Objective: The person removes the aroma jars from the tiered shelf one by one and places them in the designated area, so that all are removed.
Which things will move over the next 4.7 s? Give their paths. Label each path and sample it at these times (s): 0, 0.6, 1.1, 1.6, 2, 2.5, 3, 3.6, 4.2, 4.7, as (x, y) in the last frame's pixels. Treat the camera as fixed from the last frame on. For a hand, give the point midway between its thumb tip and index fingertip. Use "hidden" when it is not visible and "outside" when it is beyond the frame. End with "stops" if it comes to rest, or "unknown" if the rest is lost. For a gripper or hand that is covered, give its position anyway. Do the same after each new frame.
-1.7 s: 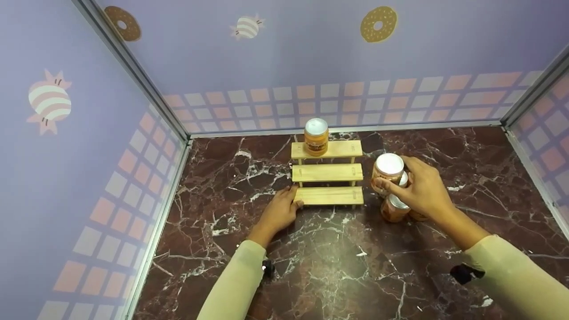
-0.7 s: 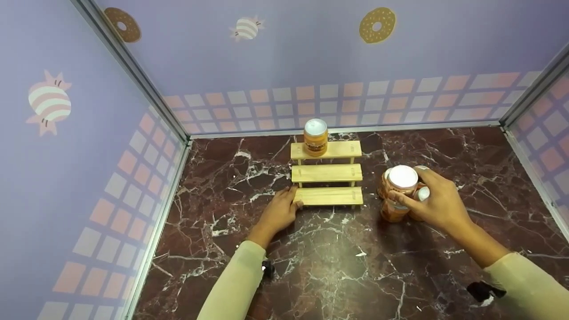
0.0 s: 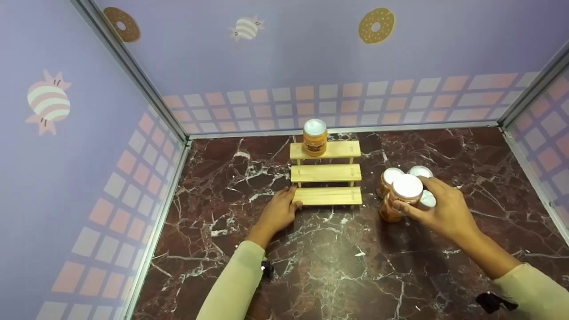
orange aroma jar with silver lid: (404, 194) (407, 202) (407, 210) (406, 218) (403, 223) (402, 228) stops
right hand: (402, 188) (404, 197) (405, 205) (403, 214) (400, 217) (397, 223) stops

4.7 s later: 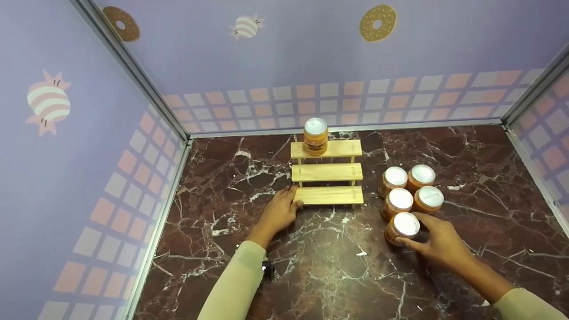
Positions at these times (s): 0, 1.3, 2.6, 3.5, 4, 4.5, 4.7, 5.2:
right hand: (398, 223) (398, 226) (402, 206) (377, 178) (361, 166) (350, 157) (345, 154) (334, 145)

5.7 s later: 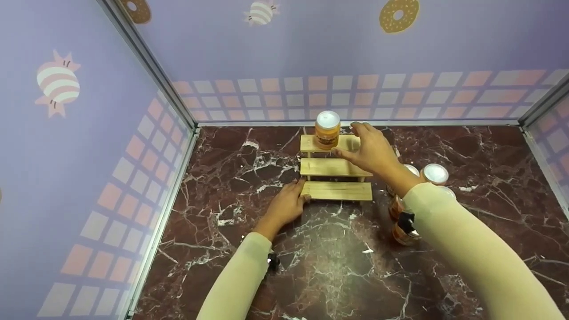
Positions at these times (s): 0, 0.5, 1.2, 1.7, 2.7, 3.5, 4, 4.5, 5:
orange aroma jar with silver lid: (327, 130) (327, 130) (327, 129) (327, 130) (333, 129) (357, 131) (371, 137) (384, 143) (397, 148)
right hand: (341, 135) (335, 130) (327, 127) (323, 125) (330, 126) (353, 127) (366, 133) (379, 137) (392, 143)

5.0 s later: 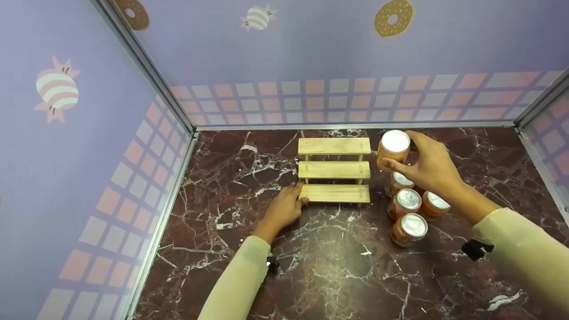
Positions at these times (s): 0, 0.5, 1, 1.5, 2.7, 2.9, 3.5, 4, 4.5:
orange aroma jar with silver lid: (393, 150) (402, 157) (412, 166) (429, 175) (451, 206) (451, 210) (448, 220) (445, 227) (441, 229)
right hand: (389, 146) (398, 152) (408, 161) (424, 171) (449, 202) (450, 206) (447, 216) (441, 222) (438, 225)

